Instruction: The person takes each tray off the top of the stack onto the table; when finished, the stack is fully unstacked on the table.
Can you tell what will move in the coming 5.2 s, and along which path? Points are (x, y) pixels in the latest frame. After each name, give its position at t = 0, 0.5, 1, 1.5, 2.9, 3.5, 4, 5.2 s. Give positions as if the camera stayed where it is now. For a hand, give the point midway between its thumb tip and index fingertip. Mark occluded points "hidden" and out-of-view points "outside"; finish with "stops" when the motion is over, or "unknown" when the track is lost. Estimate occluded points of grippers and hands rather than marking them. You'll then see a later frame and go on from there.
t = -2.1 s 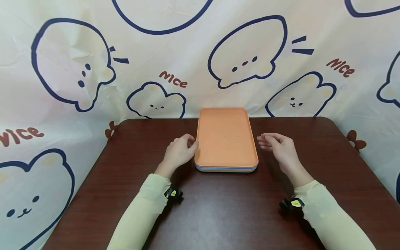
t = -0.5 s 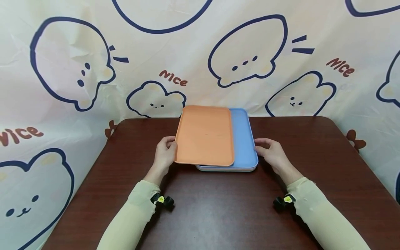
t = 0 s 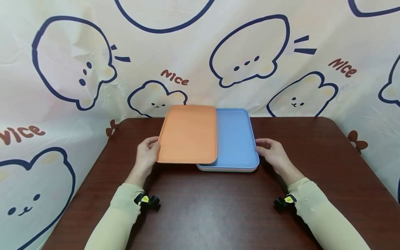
orange tray: (189, 133) (168, 134) (155, 138) (148, 140) stops
blue tray: (229, 138) (229, 138) (229, 138) (229, 138) (229, 138) (229, 138) (229, 137) (206, 137)
left hand: (155, 140) (134, 141) (119, 144) (113, 148) (150, 137) (186, 140) (195, 141) (172, 141)
right hand: (251, 144) (251, 144) (251, 144) (251, 144) (253, 143) (253, 143) (251, 144) (230, 144)

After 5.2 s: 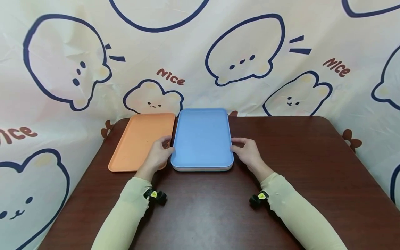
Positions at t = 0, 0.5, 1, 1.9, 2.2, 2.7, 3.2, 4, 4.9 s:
blue tray: (202, 137) (196, 137) (196, 137) (207, 139) (216, 137) (244, 136) (257, 141) (253, 141) (253, 140)
right hand: (227, 143) (220, 144) (220, 143) (231, 140) (241, 139) (269, 140) (280, 144) (277, 145) (244, 139)

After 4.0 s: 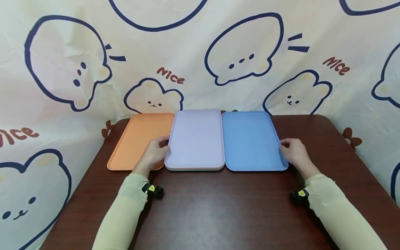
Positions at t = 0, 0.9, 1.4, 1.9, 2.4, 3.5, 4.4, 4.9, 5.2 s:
lavender tray: (196, 138) (196, 138) (196, 138) (196, 138) (199, 137) (217, 136) (260, 137) (284, 136) (299, 136)
right hand: (277, 144) (244, 138) (226, 138) (219, 142) (222, 138) (241, 135) (288, 134) (313, 136) (328, 137)

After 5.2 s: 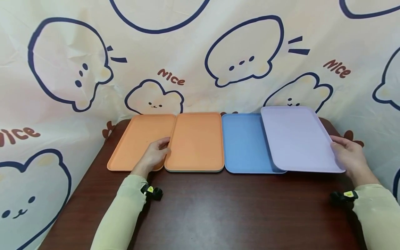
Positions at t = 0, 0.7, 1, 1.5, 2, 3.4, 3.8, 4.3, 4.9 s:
lavender tray: (299, 138) (313, 140) (310, 142) stops
right hand: (328, 139) (343, 140) (339, 143) (335, 142) (314, 135) (224, 135) (217, 138) stops

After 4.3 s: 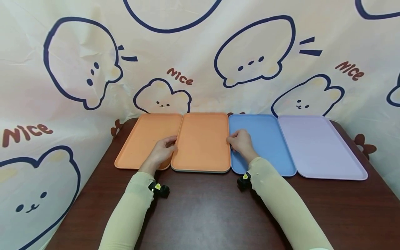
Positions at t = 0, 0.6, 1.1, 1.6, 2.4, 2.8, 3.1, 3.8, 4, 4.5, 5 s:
orange tray: (202, 141) (203, 141) (206, 140) (214, 138) (223, 150) (228, 161) (230, 170) (232, 191) (231, 197) (231, 208) (232, 213)
right hand: (224, 141) (225, 139) (228, 131) (234, 130) (239, 130) (237, 134) (235, 140) (229, 156) (226, 161) (222, 171) (221, 175)

